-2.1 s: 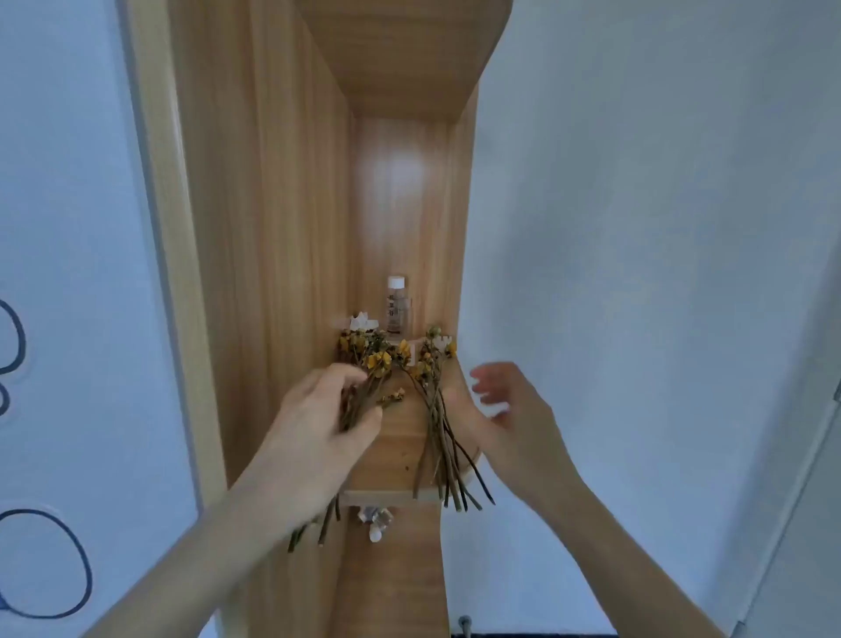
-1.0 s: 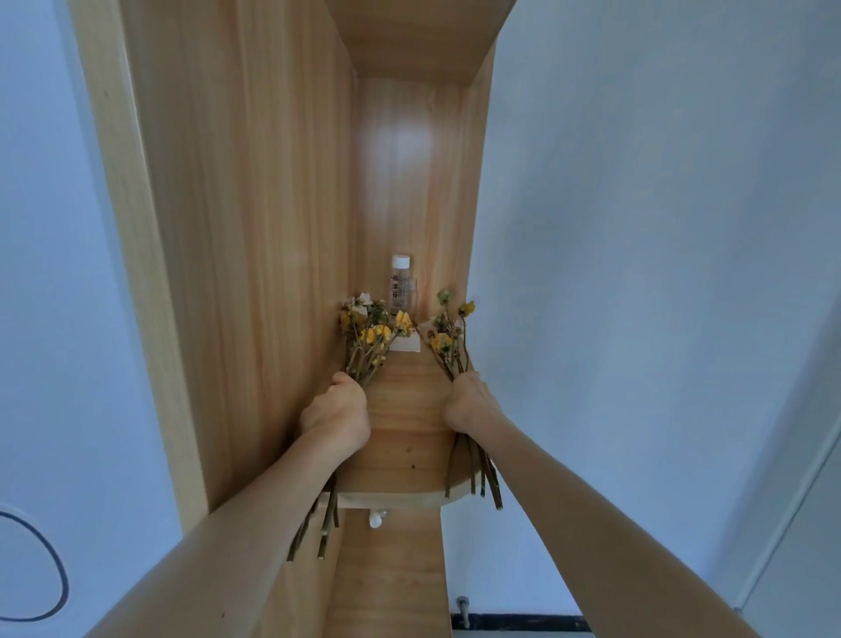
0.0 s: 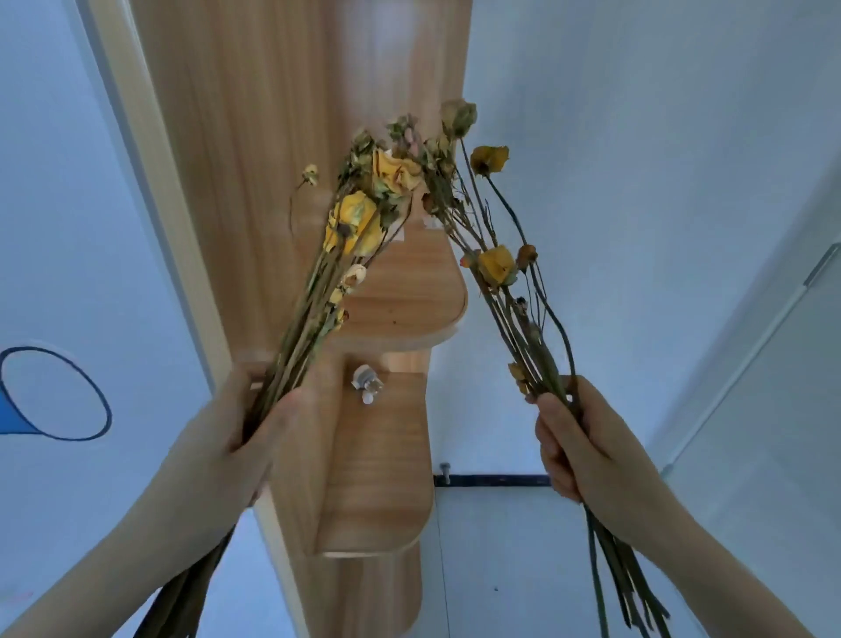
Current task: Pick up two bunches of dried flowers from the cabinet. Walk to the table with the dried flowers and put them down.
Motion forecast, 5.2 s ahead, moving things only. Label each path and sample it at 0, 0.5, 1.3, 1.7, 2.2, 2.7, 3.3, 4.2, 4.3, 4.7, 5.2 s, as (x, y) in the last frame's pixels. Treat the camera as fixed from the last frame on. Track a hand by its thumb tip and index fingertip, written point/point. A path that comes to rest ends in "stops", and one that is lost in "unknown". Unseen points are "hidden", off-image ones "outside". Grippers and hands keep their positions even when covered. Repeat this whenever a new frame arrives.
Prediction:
thick bunch of dried yellow flowers: (273, 388) outside outside outside outside hidden hidden hidden hidden hidden hidden
sparse bunch of dried yellow flowers: (545, 375) outside outside outside hidden hidden hidden hidden hidden hidden hidden
left hand: (296, 392)/(298, 386) outside outside outside outside unknown
right hand: (544, 396)/(526, 406) outside outside outside unknown

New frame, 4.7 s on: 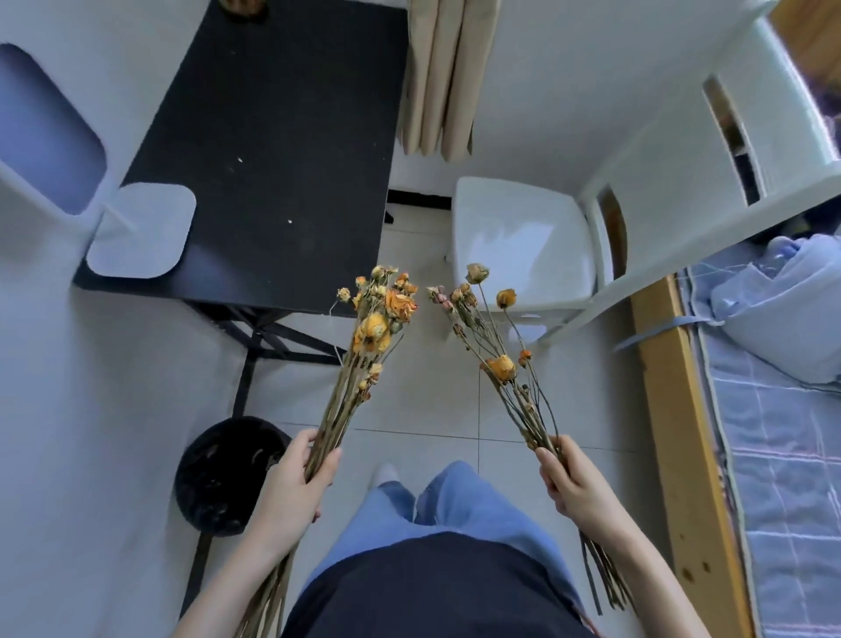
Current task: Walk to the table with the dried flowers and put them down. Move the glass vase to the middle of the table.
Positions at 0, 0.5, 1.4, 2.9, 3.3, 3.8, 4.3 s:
thick bunch of dried yellow flowers: (326, 441) (376, 297) (303, 181) (299, 62) stops
sparse bunch of dried yellow flowers: (536, 428) (546, 284) (453, 122) (311, 44) stops
glass vase with dried petals: (243, 5) (243, 5) (243, 5) (243, 5) (243, 5) (243, 5) outside
left hand: (340, 448)/(339, 440) (393, 300)/(394, 293) (318, 170)/(311, 165) (304, 45)/(301, 59) (298, 46)/(286, 66) outside outside
right hand: (537, 449)/(542, 465) (550, 294)/(551, 303) (460, 128)/(469, 134) (319, 46)/(317, 49) (310, 42)/(319, 52) outside outside

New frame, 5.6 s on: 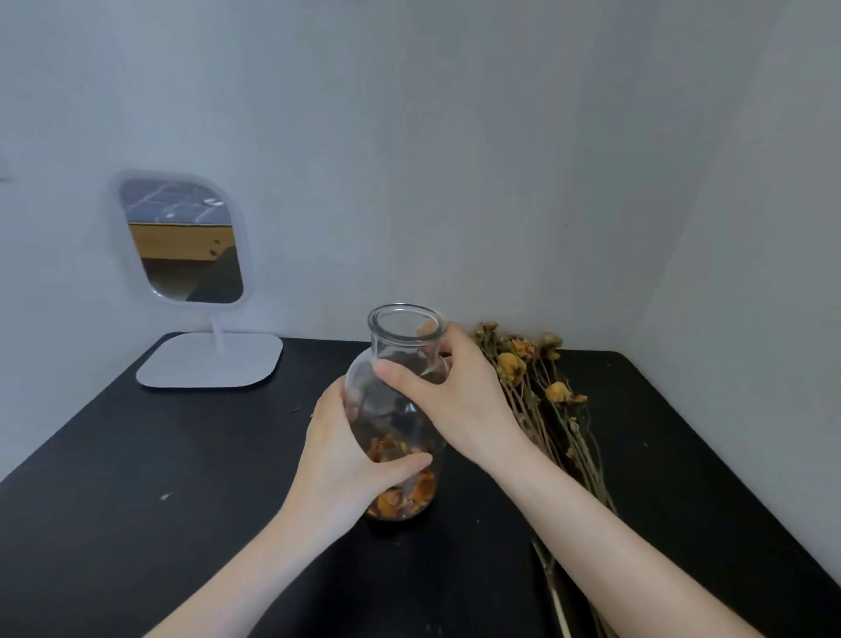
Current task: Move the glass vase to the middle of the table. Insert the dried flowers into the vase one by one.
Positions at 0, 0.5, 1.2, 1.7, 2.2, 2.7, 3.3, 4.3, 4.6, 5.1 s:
leafy dried flower stem: hidden hidden hidden hidden (528, 425) (535, 410) (565, 342) (310, 61) (355, 186) (392, 277)
branched dried stem with three buds: hidden hidden hidden hidden (555, 433) (598, 413) (622, 383) (556, 136) (562, 102) (574, 89)
left hand: (434, 463)/(380, 367) (418, 476)/(361, 370) (538, 445)/(540, 451) (525, 421)/(519, 435) (539, 428)/(530, 454) (550, 406)/(545, 422) (576, 338)/(580, 348) (311, 113)/(350, 134) (365, 250)/(384, 265) (401, 383)/(390, 338)
right hand: (374, 365)/(404, 334) (354, 376)/(393, 343) (577, 418)/(580, 406) (559, 420)/(568, 418) (544, 425)/(548, 433) (589, 387)/(582, 400) (615, 351)/(603, 356) (556, 137)/(539, 149) (559, 110)/(537, 118) (562, 105)/(545, 109)

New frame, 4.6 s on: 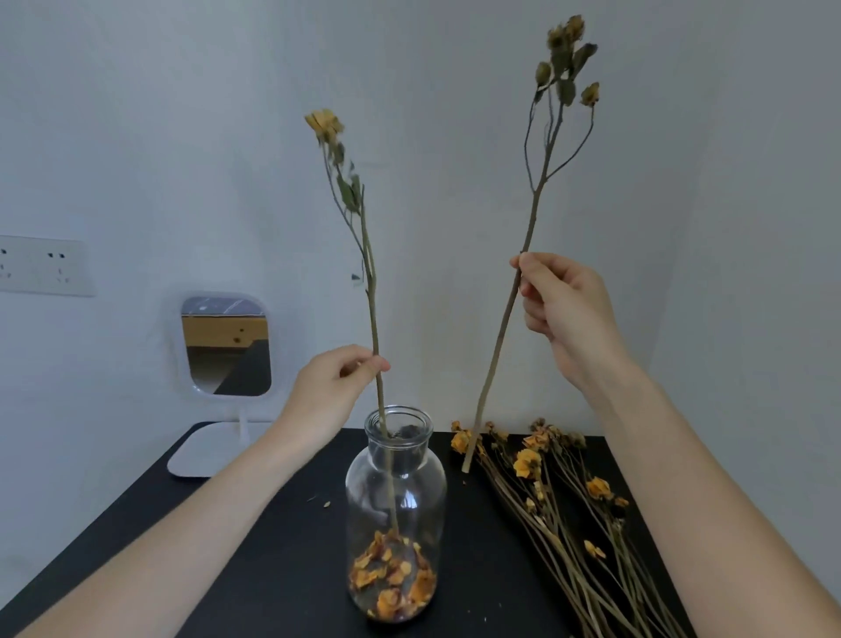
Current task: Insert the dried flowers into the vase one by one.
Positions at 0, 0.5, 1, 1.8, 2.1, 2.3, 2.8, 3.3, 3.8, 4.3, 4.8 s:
glass vase with dried petals: (396, 517) (396, 518) (402, 519) (418, 513) stops
leafy dried flower stem: (372, 309) (402, 379) stops
branched dried stem with three buds: (526, 250) (534, 242) (540, 247) (462, 371) (458, 378) stops
left hand: (379, 358)/(394, 370) (407, 474)/(399, 432) (427, 474)/(412, 438) (452, 468)/(426, 424) (447, 474)/(409, 420) (426, 511)/(392, 468) (530, 526)/(531, 529) (523, 523)/(521, 536) (535, 499)/(543, 524) (529, 516)/(536, 533) (528, 522)/(532, 540)
right hand: (523, 257)/(507, 263) (525, 253)/(512, 258) (533, 252)/(518, 258) (440, 384)/(434, 393) (468, 393)/(467, 389) (519, 440)/(513, 438) (566, 532)/(575, 539) (557, 533)/(567, 550) (560, 534)/(567, 546) (540, 536)/(553, 535) (553, 524)/(561, 527)

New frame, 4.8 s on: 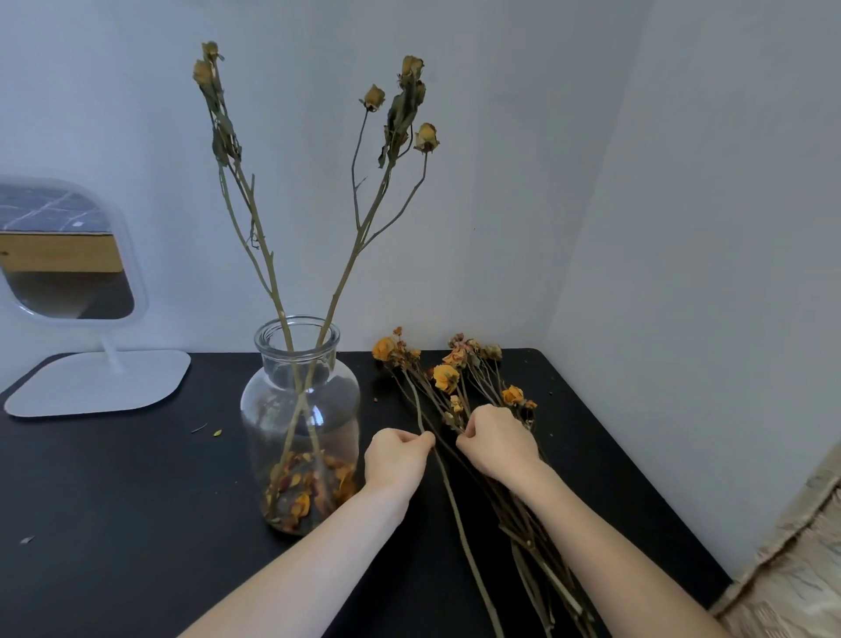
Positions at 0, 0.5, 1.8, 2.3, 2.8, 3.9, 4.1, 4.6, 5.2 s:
glass vase with dried petals: (301, 429) (301, 429) (301, 429) (301, 429) (301, 429) (304, 433) (308, 433) (322, 433) (325, 433)
dried orange rosebud stem: (435, 447) (440, 442) (442, 422) (437, 233) outside (263, 253) stops
large dried yellow rose stem: (463, 445) (501, 391) (527, 353) (537, 294) (513, 268) (531, 194) (546, 134) (452, 181) (370, 271)
left hand: (431, 431)/(433, 448) (432, 414)/(429, 429) (447, 379)/(444, 396) (430, 321)/(436, 333) outside/(74, 27) (307, 361)/(284, 320) (331, 379)/(318, 335) (367, 377)/(326, 345) (368, 375)/(336, 343)
right hand: (457, 431)/(465, 433) (486, 365)/(483, 374) (535, 303)/(530, 306) (546, 253)/(540, 261) (512, 234)/(506, 247) (523, 189)/(513, 202) (525, 136)/(514, 150) (432, 177)/(423, 187) (348, 263)/(346, 272)

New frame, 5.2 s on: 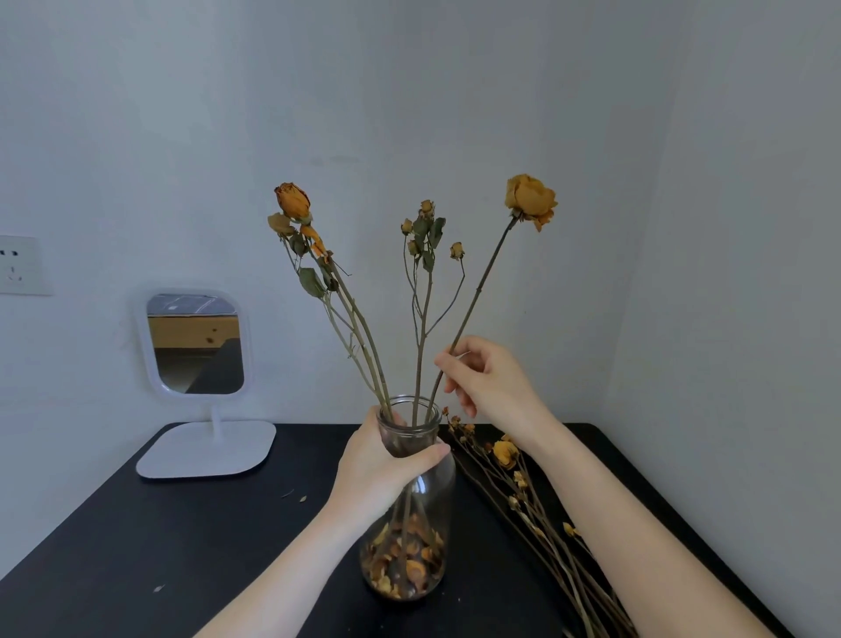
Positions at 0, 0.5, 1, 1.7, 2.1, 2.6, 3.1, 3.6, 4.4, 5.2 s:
large dried yellow rose stem: (447, 358) (444, 379) (452, 380) (455, 366) stops
thin dried stem with small yellow bloom: hidden hidden hidden hidden (534, 537) (514, 528) (515, 520) (526, 498) (584, 410) (361, 184)
thin dried stem with tiny brown bud: hidden hidden hidden hidden (552, 534) (555, 530) (528, 501) (569, 454) (608, 412) (565, 373)
left hand: (450, 449)/(420, 420) (449, 446)/(419, 418) (413, 458)/(363, 419) (525, 528)/(517, 547) (534, 529)/(529, 548) (512, 509)/(509, 524) (517, 504)/(512, 527) (535, 484)/(539, 506) (584, 432)/(596, 462) (373, 265)/(385, 280)
right hand: (435, 354)/(433, 361) (433, 370)/(427, 385) (445, 379)/(441, 379) (555, 515)/(559, 520) (548, 527)/(553, 537) (549, 518)/(555, 525) (519, 494)/(524, 507) (561, 433)/(556, 453) (607, 398)/(592, 407) (560, 374)/(546, 385)

